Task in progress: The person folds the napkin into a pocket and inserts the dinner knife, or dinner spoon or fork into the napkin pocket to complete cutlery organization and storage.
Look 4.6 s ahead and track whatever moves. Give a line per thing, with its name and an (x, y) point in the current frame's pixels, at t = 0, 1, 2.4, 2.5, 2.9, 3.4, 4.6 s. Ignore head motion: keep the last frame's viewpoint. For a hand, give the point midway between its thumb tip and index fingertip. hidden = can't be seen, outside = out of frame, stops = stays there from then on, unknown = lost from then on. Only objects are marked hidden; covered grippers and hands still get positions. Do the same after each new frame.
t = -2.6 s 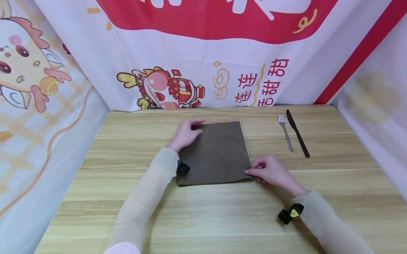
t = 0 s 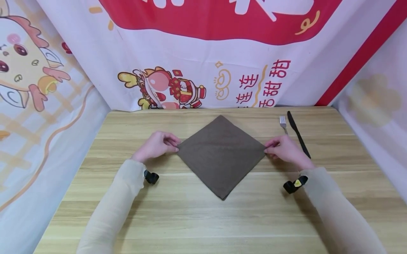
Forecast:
left hand: (176, 146) (179, 160) (191, 163) (191, 164) (190, 161) (194, 158) (190, 170)
right hand: (261, 149) (250, 130) (241, 135) (242, 141) (243, 152) (245, 147) (252, 153)

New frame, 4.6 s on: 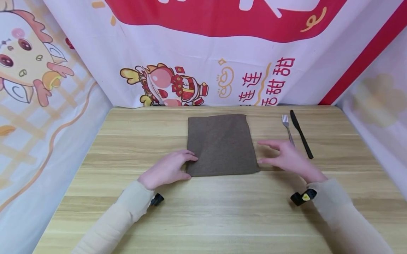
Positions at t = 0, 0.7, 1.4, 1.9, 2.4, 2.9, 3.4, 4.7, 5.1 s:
left hand: (192, 168) (189, 162) (191, 162) (189, 163) (187, 156) (187, 151) (188, 150) (192, 157) (192, 157)
right hand: (254, 152) (245, 166) (246, 155) (245, 162) (250, 164) (251, 155) (245, 150) (244, 151) (244, 155)

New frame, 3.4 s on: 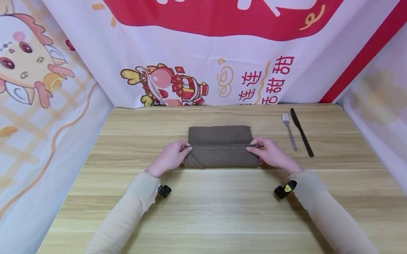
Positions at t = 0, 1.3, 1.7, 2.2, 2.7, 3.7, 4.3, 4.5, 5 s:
left hand: (188, 149) (193, 156) (193, 156) (193, 149) (192, 130) (195, 134) (194, 141) (195, 136) (195, 147)
right hand: (245, 149) (244, 149) (244, 154) (243, 150) (238, 130) (235, 133) (244, 137) (246, 134) (250, 142)

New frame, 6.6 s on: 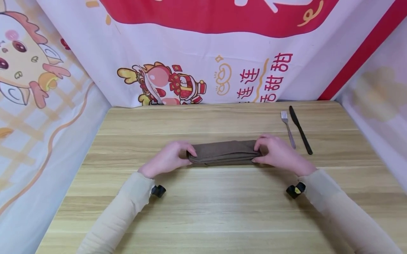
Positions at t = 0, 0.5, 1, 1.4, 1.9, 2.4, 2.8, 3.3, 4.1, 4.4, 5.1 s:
left hand: (191, 159) (190, 153) (194, 148) (193, 145) (193, 157) stops
right hand: (250, 156) (220, 153) (200, 157) (203, 151) (205, 146) (205, 146) (204, 149) (199, 156) stops

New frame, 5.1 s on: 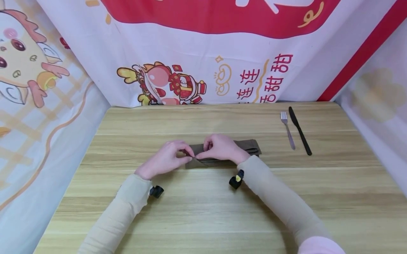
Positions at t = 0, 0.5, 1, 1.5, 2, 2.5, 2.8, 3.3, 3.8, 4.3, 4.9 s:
brown cloth napkin: (222, 155) (223, 155) (224, 154) (224, 155) (225, 154) (223, 155) (223, 155) (223, 155) (223, 151) (223, 146) (224, 145)
left hand: (190, 158) (196, 156) (213, 160) (213, 160) (207, 160) (190, 165) (191, 166) (191, 163) (190, 155) (190, 145) (190, 141)
right hand: (199, 155) (235, 150) (245, 157) (247, 161) (246, 160) (249, 163) (249, 163) (249, 162) (250, 155) (252, 145) (253, 141)

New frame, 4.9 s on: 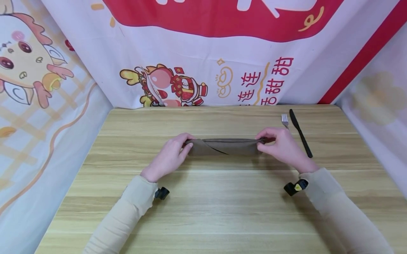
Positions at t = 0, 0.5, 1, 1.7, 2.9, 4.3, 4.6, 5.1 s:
left hand: (191, 142) (191, 141) (191, 140) (191, 142) (183, 143) (185, 164) (184, 161) (197, 159)
right hand: (253, 142) (253, 142) (250, 144) (246, 141) (252, 139) (251, 153) (252, 152) (247, 154)

